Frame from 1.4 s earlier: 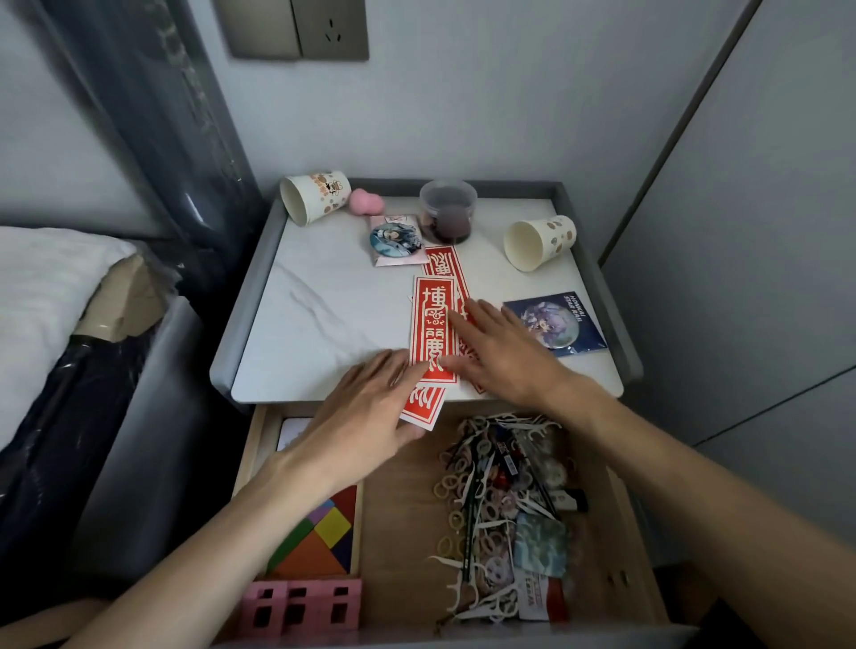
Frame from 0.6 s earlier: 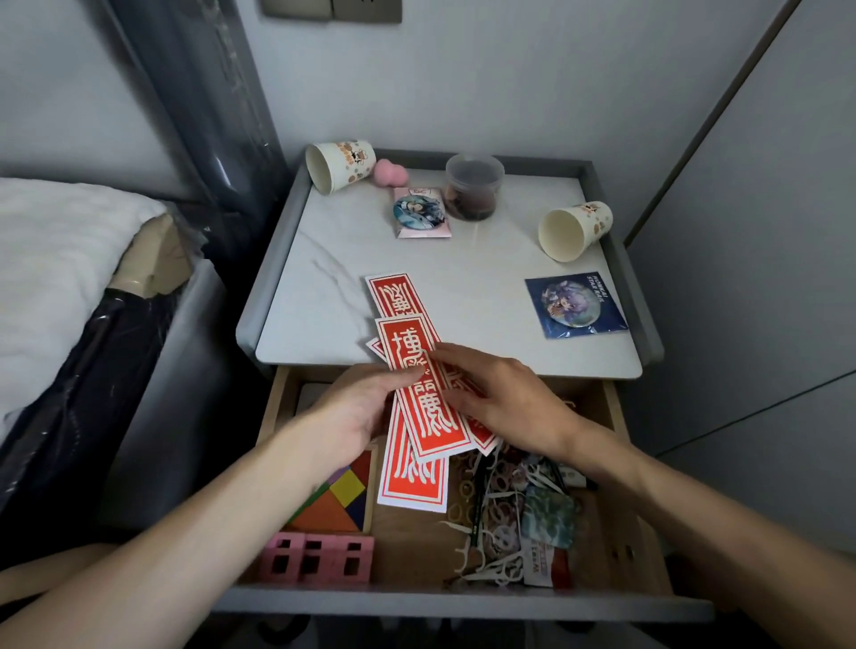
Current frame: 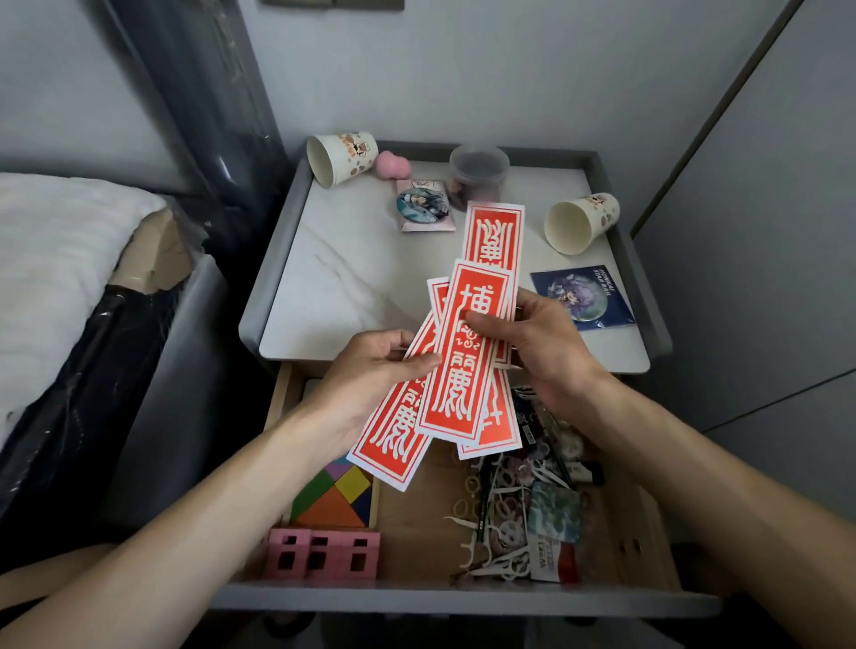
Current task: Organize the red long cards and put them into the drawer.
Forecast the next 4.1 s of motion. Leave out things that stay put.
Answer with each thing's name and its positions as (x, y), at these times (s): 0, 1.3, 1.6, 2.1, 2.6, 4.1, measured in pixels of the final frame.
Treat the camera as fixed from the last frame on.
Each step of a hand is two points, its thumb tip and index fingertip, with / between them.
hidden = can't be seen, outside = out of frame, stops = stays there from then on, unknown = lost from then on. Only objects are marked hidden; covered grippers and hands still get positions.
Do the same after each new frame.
stack of long red cards: (457, 355) (421, 363) (417, 339) (458, 367) (455, 335) (442, 355)
left hand: (438, 358)/(435, 357) (390, 315)/(384, 315) (341, 286)/(357, 300) (421, 366)/(431, 374) (405, 367)/(438, 370) (446, 351)/(466, 376)
right hand: (475, 317)/(472, 304) (458, 347)/(443, 347) (478, 324)/(469, 320) (486, 335)/(486, 330) (518, 287)/(514, 275) (485, 308)/(498, 277)

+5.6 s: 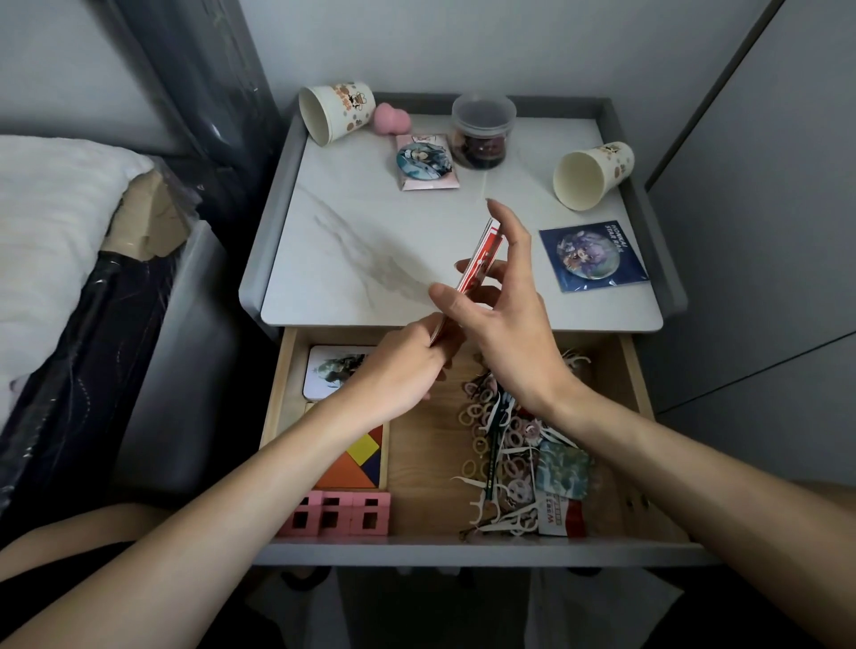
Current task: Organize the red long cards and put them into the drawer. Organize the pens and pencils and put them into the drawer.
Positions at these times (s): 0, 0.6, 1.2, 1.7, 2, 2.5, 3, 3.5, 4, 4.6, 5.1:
stack of long red cards: (473, 272) (440, 322) (395, 454) (383, 434) (382, 432) (419, 438) stops
green pencil: (494, 442) (494, 442) (494, 442) (494, 442) (494, 442) (494, 442) (494, 442) (504, 430) (469, 426) (429, 403) (437, 397)
clear pen with black core: hidden hidden hidden hidden hidden hidden hidden hidden (494, 396) (445, 410) (446, 410)
left hand: (464, 326)/(470, 334) (421, 319)/(420, 323) (305, 349)/(299, 349) (328, 359)/(313, 360) (325, 360)/(313, 361) (425, 388)/(431, 392) (492, 434)/(495, 417) (495, 442)/(486, 393) (479, 382)/(480, 395) (453, 365)/(451, 386) (458, 368)/(454, 387)
right hand: (438, 287)/(488, 208) (431, 302)/(508, 221) (442, 427)/(442, 425) (421, 415)/(426, 415) (419, 413)/(421, 404) (536, 395)/(528, 389) (568, 416)/(569, 375) (587, 393)/(576, 369) (501, 424)/(503, 412) (535, 417)/(515, 389) (591, 438)/(571, 442)

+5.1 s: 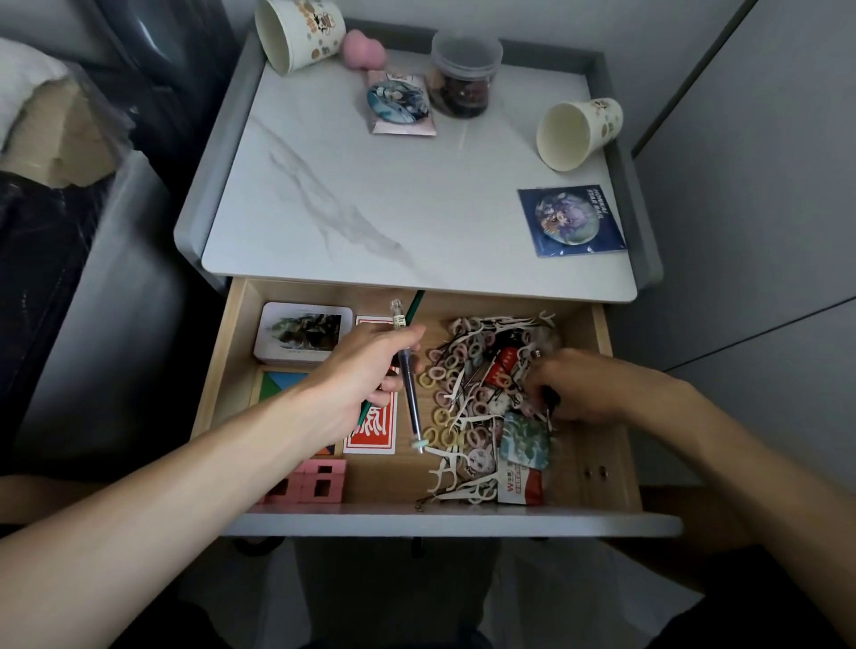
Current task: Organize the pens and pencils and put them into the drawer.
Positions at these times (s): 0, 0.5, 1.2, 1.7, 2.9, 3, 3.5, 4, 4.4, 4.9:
green pencil: (392, 355) (391, 355) (393, 374) (396, 382) (476, 279) (524, 249) (439, 373) (311, 286) (328, 300) (365, 349)
clear pen with black core: (408, 375) (407, 375) (407, 400) (398, 415) (387, 387) (381, 386) (334, 329) (207, 271) (232, 284) (278, 304)
dark blue pen-like screwdriver: hidden hidden hidden (447, 362) (406, 378) (401, 373) (351, 308) (212, 249) (236, 254) (294, 274)
left hand: (424, 331)/(418, 351) (424, 332)/(419, 350) (425, 354)/(422, 368) (415, 358)/(421, 373) (433, 369)/(417, 386) (427, 365)/(414, 378) (378, 293)/(389, 312) (237, 217)/(255, 236) (261, 229)/(279, 248) (329, 268)/(337, 287)
right hand: (556, 409)/(535, 412) (482, 370)/(465, 369) (485, 364)/(464, 362) (469, 391)/(439, 378) (497, 260)/(480, 269) (544, 224)/(525, 233) (421, 338)/(396, 364) (363, 491)/(347, 482) (399, 470)/(397, 468) (435, 365)/(426, 359)

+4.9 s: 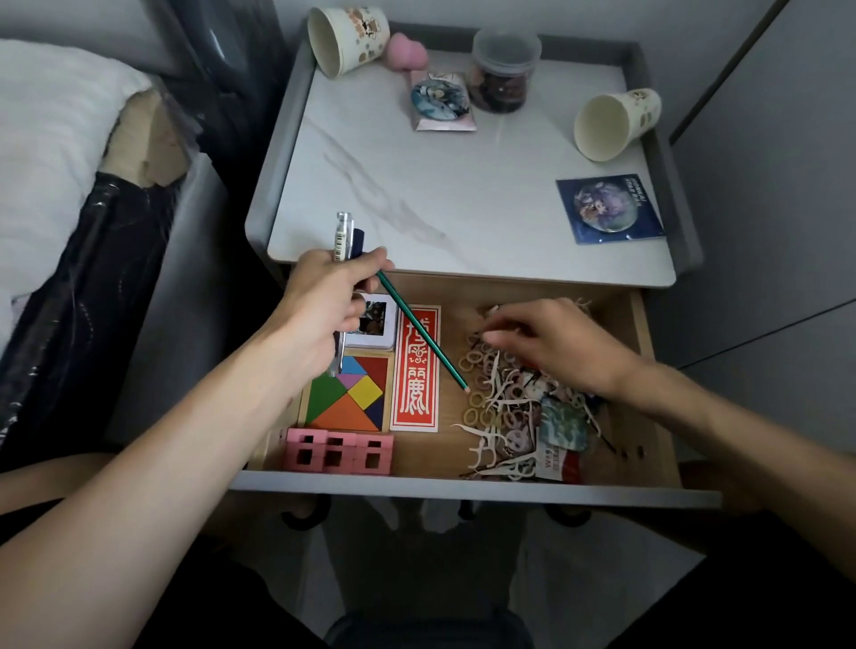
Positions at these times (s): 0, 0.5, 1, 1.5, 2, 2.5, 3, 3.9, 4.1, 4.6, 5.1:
green pencil: (420, 328) (429, 388) (404, 365) (396, 375) stops
clear pen with black core: (340, 288) (324, 284) (323, 287) (352, 298) (398, 329) (416, 363) (403, 350) (401, 365) stops
dark blue pen-like screwdriver: (354, 261) (331, 262) (326, 264) (356, 277) (382, 287) (323, 285) (335, 282) (425, 344) (421, 341) (414, 328) (410, 330)
left hand: (386, 255)/(392, 273) (351, 232)/(346, 253) (310, 216)/(344, 240) (348, 242)/(370, 249) (407, 276)/(416, 276) (312, 220)/(333, 241) (330, 229)/(356, 239) (335, 272)/(321, 288) (332, 305)/(315, 319) (343, 306)/(323, 308) (399, 281)/(387, 287)
right hand: (482, 345)/(472, 340) (422, 395)/(419, 391) (411, 360)/(408, 358) (400, 318)/(402, 342) (385, 348)/(399, 346) (413, 370)/(417, 377) (406, 343)/(412, 343) (421, 355)/(427, 341) (418, 347)/(430, 334) (421, 333)/(423, 313) (456, 322)/(445, 319)

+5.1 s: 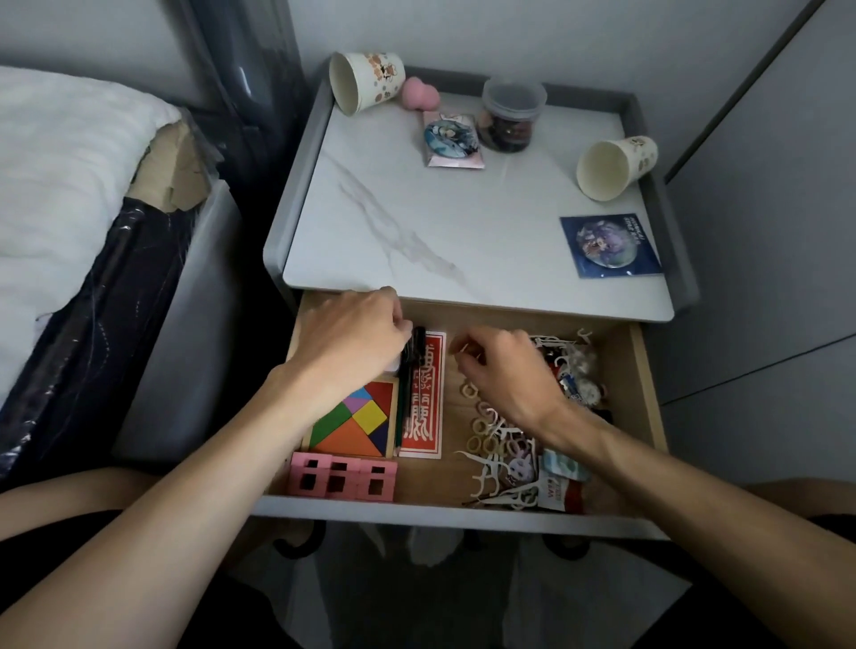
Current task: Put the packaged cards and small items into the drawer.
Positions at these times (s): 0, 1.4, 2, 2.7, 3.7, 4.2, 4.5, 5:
blue packaged round badge: (610, 245) (465, 348) (470, 346) (454, 338) (457, 424) (449, 396) (439, 376) (283, 338)
small green patterned card: (564, 464) (564, 464) (581, 451) hidden (524, 398) (487, 362) (475, 330) (391, 350)
small red and white packet: (560, 492) (560, 492) (560, 492) (551, 485) (460, 390) (439, 360) (423, 341) (269, 310)
left hand: (412, 309)/(399, 314) (472, 350)/(466, 320) (476, 345)/(466, 314) (461, 334)/(432, 287) (492, 388)/(442, 403) (472, 359)/(460, 367) (446, 335)/(442, 348) (280, 296)/(286, 306)
right hand: (464, 350)/(453, 346) (561, 419)/(548, 398) (567, 468)/(559, 432) (545, 481)/(545, 452) (476, 368)/(482, 368) (471, 355)/(473, 327) (472, 337)/(465, 333) (401, 353)/(397, 364)

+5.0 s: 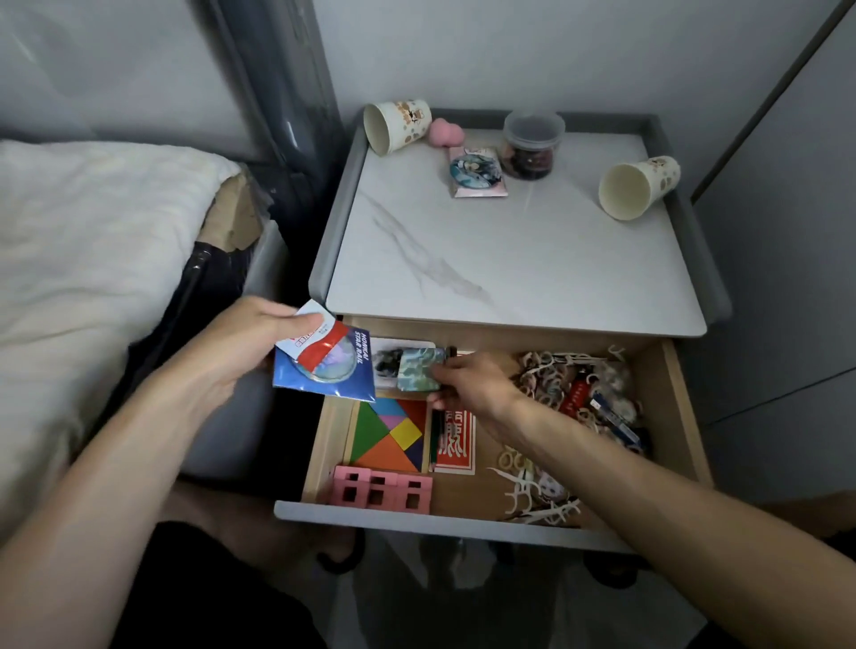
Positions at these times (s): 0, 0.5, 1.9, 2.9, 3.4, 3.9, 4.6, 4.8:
blue packaged round badge: (325, 360) (294, 360) (298, 357) (343, 366) (388, 425) (379, 431) (389, 432) (389, 432)
small green patterned card: (421, 369) (376, 354) stops
small red and white packet: (313, 336) (293, 334) (426, 359) (412, 356) stops
left hand: (322, 322)/(327, 331) (301, 317)/(303, 324) (303, 356)/(311, 336) (345, 374)/(339, 319) (351, 365)/(352, 362) (348, 365)/(352, 365) (464, 368)/(475, 357) (534, 410)/(561, 408)
right hand: (431, 372)/(428, 383) (388, 356)/(392, 362) (436, 347)/(437, 367) (406, 361)/(400, 382) (433, 417)/(430, 432) (417, 425)/(425, 437) (595, 392)/(592, 387) (624, 400)/(598, 372)

